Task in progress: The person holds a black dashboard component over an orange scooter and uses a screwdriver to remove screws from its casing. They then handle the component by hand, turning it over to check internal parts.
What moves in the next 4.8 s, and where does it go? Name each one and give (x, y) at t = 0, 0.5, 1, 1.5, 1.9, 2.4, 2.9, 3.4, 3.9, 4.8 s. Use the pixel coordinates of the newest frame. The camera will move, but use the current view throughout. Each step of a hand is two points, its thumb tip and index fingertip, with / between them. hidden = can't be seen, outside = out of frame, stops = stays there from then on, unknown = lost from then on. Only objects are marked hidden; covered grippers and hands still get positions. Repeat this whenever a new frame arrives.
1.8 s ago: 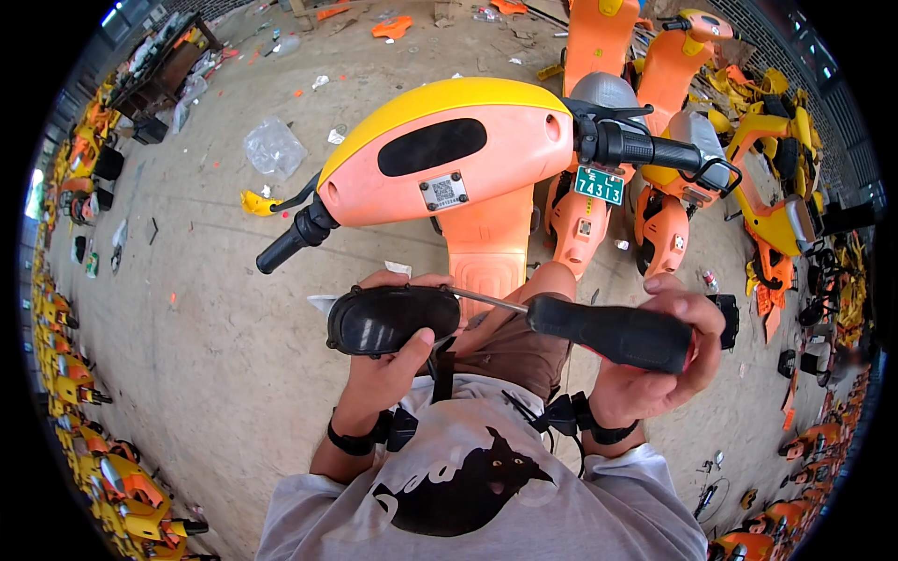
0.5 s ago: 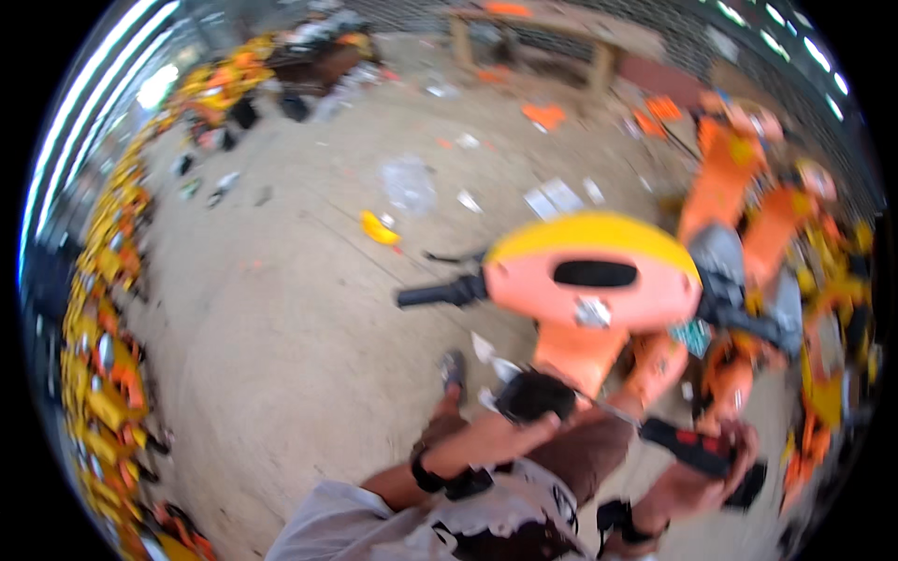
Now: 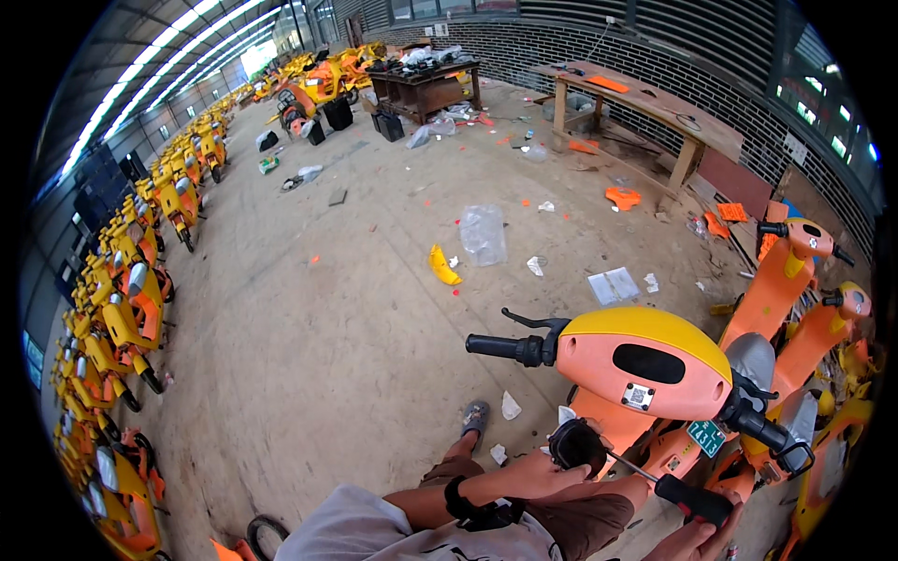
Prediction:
black oval dashboard component: (577, 446) (574, 448) (561, 440) (560, 447) (573, 445) (575, 424) (574, 417) (541, 477) (549, 514) (547, 512)
black and red screwdriver: (673, 491) (670, 494) (675, 487) (666, 489) (689, 510) (751, 488) (765, 468) (770, 466) (768, 461) (757, 480)
left hand: (582, 470)/(596, 450) (579, 472)/(593, 441) (569, 464)/(580, 429) (565, 470)/(577, 436) (579, 468)/(590, 430) (580, 444)/(582, 404) (576, 431)/(587, 408) (540, 487)/(561, 466) (545, 532)/(575, 508) (549, 525)/(568, 500)
right hand: (706, 521)/(742, 499) (700, 533)/(732, 493) (682, 520)/(726, 496) (673, 513)/(707, 494) (707, 547)/(736, 531) (769, 463)/(783, 455) (763, 449)/(771, 447) (774, 442)/(779, 442) (772, 438)/(778, 435) (778, 465)/(784, 451)

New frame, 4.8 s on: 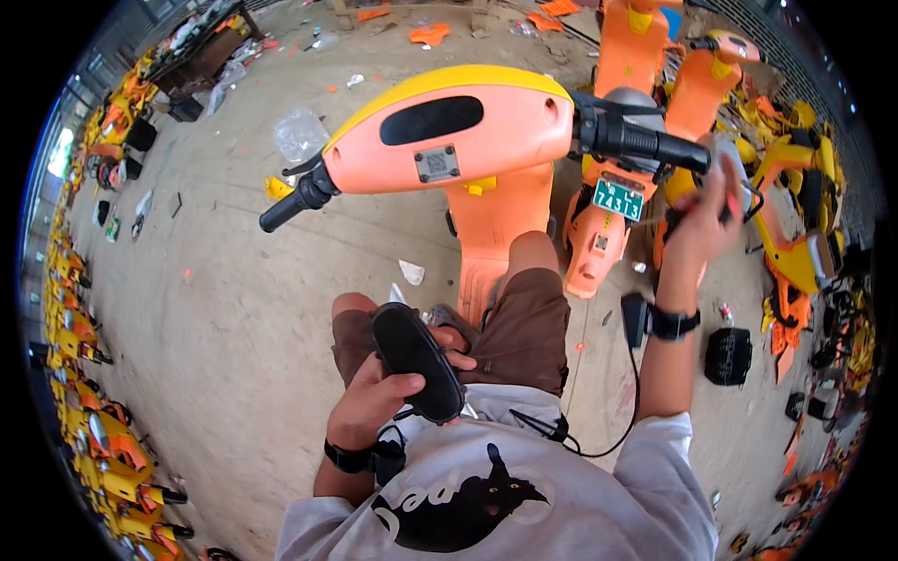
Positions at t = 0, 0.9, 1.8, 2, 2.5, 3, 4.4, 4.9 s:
black oval dashboard component: (417, 362) (486, 371) (476, 368) (468, 364) (463, 358) (463, 361) (459, 354) (460, 353)
black and red screwdriver: (702, 210) (613, 282) (581, 279) (542, 276) (541, 282) (553, 270) (562, 294) (577, 295)
left hand: (422, 378)/(444, 333) (490, 365)/(523, 361) (484, 357)/(507, 357) (477, 357)/(501, 352) (469, 349)/(492, 344) (466, 348)/(490, 350) stops
right hand: (719, 181)/(718, 165) (697, 220)/(665, 161) (638, 230)/(609, 167) (563, 257)/(572, 173) (531, 281)/(542, 205) (535, 279)/(546, 200) (572, 298)/(563, 237) (577, 320)/(581, 228)

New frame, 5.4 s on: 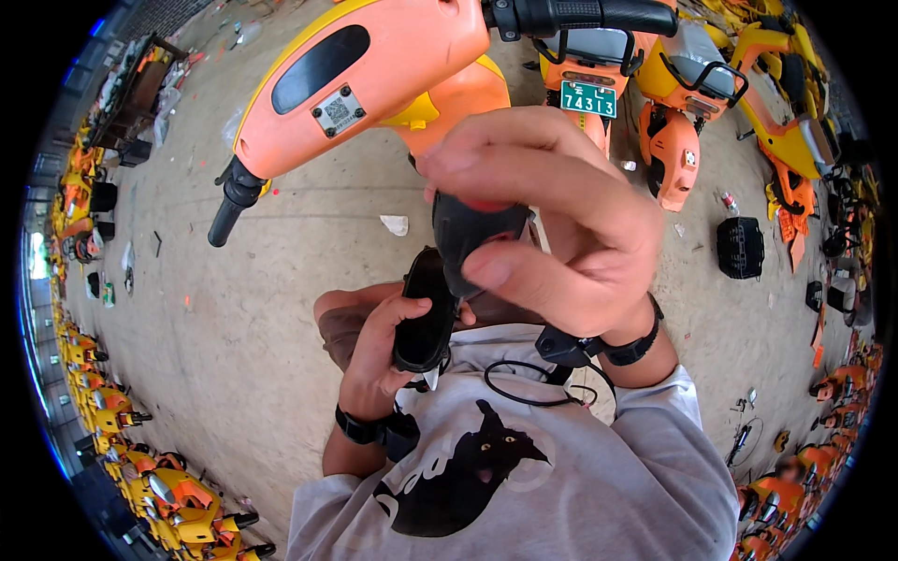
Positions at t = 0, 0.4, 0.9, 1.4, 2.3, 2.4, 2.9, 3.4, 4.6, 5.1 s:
black oval dashboard component: (425, 310) (422, 308) (395, 294) (355, 284) (365, 280) (365, 280) (366, 281) (372, 280) (362, 283) (311, 287)
black and red screwdriver: (470, 250) (472, 245) (530, 253) (532, 262) (484, 282) (482, 282) (487, 281) (481, 289) (451, 273) (426, 268)
left hand: (424, 288)/(453, 279) (419, 295)/(450, 279) (398, 295)/(405, 261) (377, 291)/(362, 261) (368, 281)/(348, 243) (368, 282)/(348, 244) (375, 291)/(349, 246) (380, 292)/(356, 246) (372, 292)/(353, 259) (334, 299)/(291, 258)
right hand: (504, 268)/(437, 167) (503, 274)/(459, 160) (575, 288)/(653, 134) (610, 279)/(612, 205) (549, 298)/(570, 228) (549, 300)/(567, 229) (552, 301)/(572, 232) (546, 312)/(574, 234) (544, 269)/(561, 172) (506, 254)/(498, 202)

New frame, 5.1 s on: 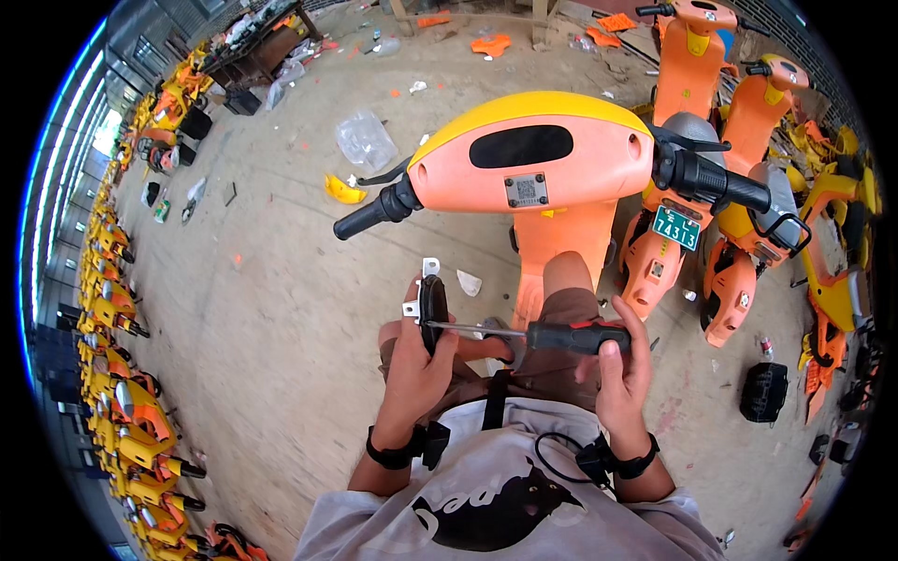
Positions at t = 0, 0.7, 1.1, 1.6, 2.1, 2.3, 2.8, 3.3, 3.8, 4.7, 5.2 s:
black oval dashboard component: (432, 314) (558, 295) (554, 294) (550, 295) (531, 291) (532, 293) (536, 293) (530, 292) (525, 286) (523, 291) (538, 339)
black and red screwdriver: (544, 337) (652, 342) (649, 343) (648, 342) (627, 344) (623, 347) (630, 346) (622, 347) (622, 347) (614, 357) (761, 235)
left hand: (450, 332)/(424, 282) (560, 316)/(553, 249) (554, 315)/(549, 248) (553, 321)/(545, 253) (538, 311)/(528, 245) (538, 314)/(528, 249) (541, 316)/(532, 249) (534, 315)/(524, 249) (531, 312)/(521, 247) (529, 314)/(520, 257) (545, 341)/(568, 310)
right hand: (611, 345)/(612, 305) (711, 352)/(723, 313) (703, 354)/(709, 323) (697, 359)/(715, 320) (679, 356)/(692, 321) (673, 359)/(685, 327) (684, 362)/(695, 330) (675, 365)/(676, 335) (656, 369)/(676, 339) (645, 372)/(647, 357) (759, 280)/(772, 252)

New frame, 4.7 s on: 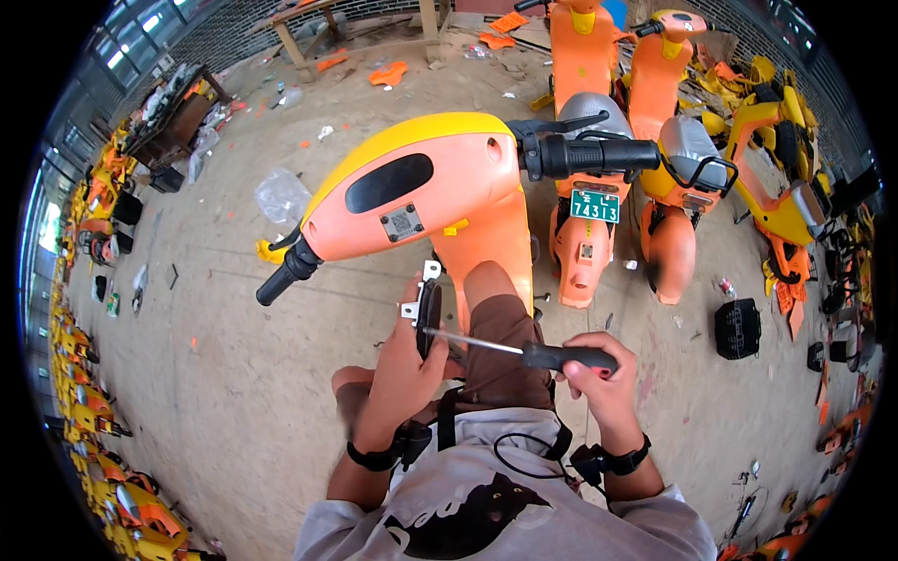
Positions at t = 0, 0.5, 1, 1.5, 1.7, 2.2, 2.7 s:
black oval dashboard component: (428, 317) (449, 359) (409, 365) (452, 349) (459, 334) (470, 339) (494, 343)
black and red screwdriver: (533, 355) (653, 193) (620, 73) (630, 94) (646, 133) (653, 235) (651, 203)
left hand: (439, 337)/(418, 286) (453, 360)/(474, 323) (402, 349)/(431, 340) (460, 334)/(477, 333) (462, 323)/(480, 324) (473, 318)/(492, 322) (501, 327)/(521, 329)
right hand: (568, 361)/(570, 345) (661, 239)/(672, 205) (625, 104)/(641, 90) (633, 131)/(652, 112) (641, 175)/(662, 152) (626, 281)/(665, 264) (641, 253)/(669, 228)

